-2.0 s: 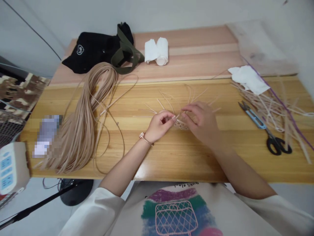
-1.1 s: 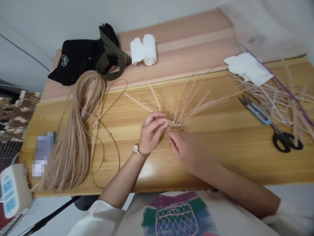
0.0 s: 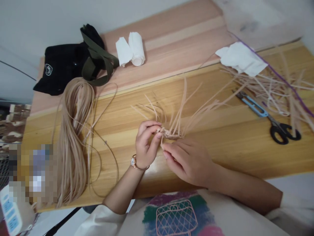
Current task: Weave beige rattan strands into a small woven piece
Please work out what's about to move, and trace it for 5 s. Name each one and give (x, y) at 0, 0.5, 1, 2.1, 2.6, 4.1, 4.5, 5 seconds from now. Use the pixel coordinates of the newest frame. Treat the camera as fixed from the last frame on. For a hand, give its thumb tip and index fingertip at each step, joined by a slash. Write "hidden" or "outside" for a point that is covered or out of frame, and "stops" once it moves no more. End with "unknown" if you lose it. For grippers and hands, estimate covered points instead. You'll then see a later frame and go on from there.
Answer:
small woven rattan piece: (168, 134) (168, 134) (171, 137) (173, 137) (173, 137) (173, 136) (175, 138) (176, 140)
left hand: (160, 133)/(163, 131) (163, 131)/(164, 131) (166, 134)/(165, 136) (167, 135)/(167, 135) (167, 135)/(168, 135) (169, 133)/(170, 133) (169, 135)/(171, 135) (170, 138)/(172, 136)
right hand: (166, 152)/(163, 150) (175, 135)/(174, 142) (178, 128)/(177, 135) (181, 132)/(175, 134) (182, 133)/(175, 135) (170, 135)/(171, 130) (172, 134)/(172, 134) (170, 136)/(173, 133)

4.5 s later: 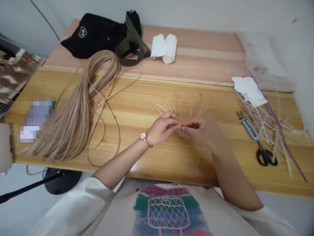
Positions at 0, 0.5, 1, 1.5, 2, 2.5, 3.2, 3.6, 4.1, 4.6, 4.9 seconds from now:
left hand: (181, 127)/(181, 128) (180, 130)/(181, 129) (181, 131)/(180, 131) (180, 134)/(177, 131) (180, 134)/(178, 133) (183, 136)/(180, 131) (182, 136)/(179, 133) (183, 133)/(179, 132) (182, 125)/(177, 128) (180, 125)/(174, 127) (182, 123)/(175, 125)
right hand: (181, 127)/(180, 128) (181, 128)/(183, 127) (186, 132)/(185, 131) (190, 134)/(187, 133) (180, 133)/(176, 130) (171, 118)/(168, 119) (185, 111)/(176, 124) (182, 129)/(178, 129) (185, 127)/(178, 128) (186, 129)/(179, 132) (184, 129)/(180, 132)

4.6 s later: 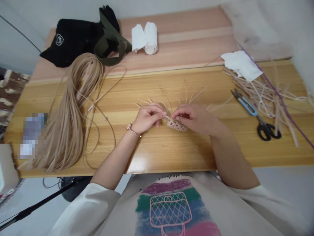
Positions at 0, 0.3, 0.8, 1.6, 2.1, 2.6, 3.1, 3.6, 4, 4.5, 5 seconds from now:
small woven rattan piece: (177, 125) (176, 126) (173, 131) (173, 129) (174, 126) (172, 129) (175, 125) (172, 121) (171, 120) (169, 117) (169, 117)
left hand: (170, 114)/(165, 117) (171, 112)/(166, 115) (170, 110)/(166, 115) (172, 121)/(169, 103) (170, 117)/(167, 103) (165, 108)/(164, 107) (170, 111)/(164, 101) (172, 119)/(164, 98) (170, 117)/(160, 98) (162, 106)/(158, 99) (152, 107)/(144, 92)
right hand: (178, 117)/(171, 121) (175, 118)/(172, 122) (168, 123)/(172, 127) (170, 121)/(173, 116) (173, 116)/(175, 114) (166, 121)/(170, 125) (171, 115)/(169, 113) (172, 111)/(167, 115) (170, 109)/(165, 110) (175, 108)/(170, 108) (172, 109)/(170, 110)

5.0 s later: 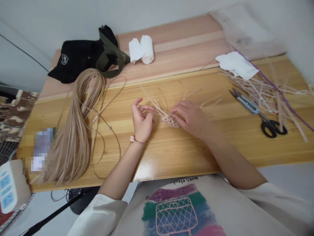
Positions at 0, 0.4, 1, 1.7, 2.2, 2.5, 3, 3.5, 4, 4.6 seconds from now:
left hand: (153, 113)/(145, 100) (166, 121)/(168, 117) (168, 126)/(170, 124) (170, 128)/(170, 124) (172, 127)/(171, 121) (172, 126)/(172, 119) stops
right hand: (173, 114)/(171, 115) (172, 115)/(169, 116) (183, 108)/(178, 109) (178, 125)/(175, 121) (178, 123)/(176, 122) (178, 123)/(176, 120) (176, 123)/(174, 121) (175, 122)/(174, 121) stops

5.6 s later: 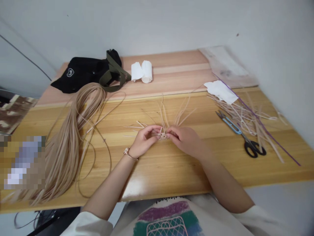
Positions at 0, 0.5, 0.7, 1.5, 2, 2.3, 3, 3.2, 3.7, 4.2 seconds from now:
small woven rattan piece: (162, 136) (163, 136) (167, 134) (166, 134) (157, 125) stops
short beige rattan strand: hidden hidden hidden hidden (231, 101) (169, 135) (166, 141) (169, 139) hidden hidden
left hand: (161, 138)/(162, 130) (162, 137)/(162, 130) (162, 137)/(162, 130) (159, 134)/(162, 128) (151, 125)/(152, 119) (166, 135)/(167, 133) (162, 142)/(163, 142) stops
right hand: (168, 135)/(167, 136) (169, 134)/(167, 135) (188, 121)/(185, 121) (230, 87)/(228, 90) (234, 99)/(228, 100) (174, 138)/(171, 136) (172, 139)/(169, 140) (177, 137)/(175, 139) (243, 108)/(238, 111) (223, 99)/(220, 102)

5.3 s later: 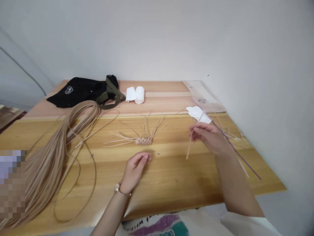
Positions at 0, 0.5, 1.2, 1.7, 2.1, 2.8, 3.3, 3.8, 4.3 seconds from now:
black-handled scissors: (222, 162) (222, 162) (222, 162) (222, 162) (222, 162) (223, 163) (194, 170) (174, 174) (169, 174)
short beige rattan strand: (190, 140) (157, 159) (164, 169) (158, 158) (159, 168) (158, 174) (157, 172) (160, 158) (163, 159)
left hand: (149, 156)/(151, 156) (155, 167)/(157, 166) (165, 181)/(165, 182) (158, 162)/(158, 166) (166, 152)/(165, 158) (166, 155)/(166, 160) (165, 154)/(165, 160) (164, 154)/(164, 161) (166, 157)/(165, 165)
right hand: (193, 129)/(191, 129) (157, 152)/(155, 154) (162, 149)/(161, 149) (160, 153)/(159, 157) (203, 153)/(198, 152) (224, 169)/(228, 167) (193, 182)/(191, 173) (172, 179)/(172, 181) (168, 178)/(170, 183)

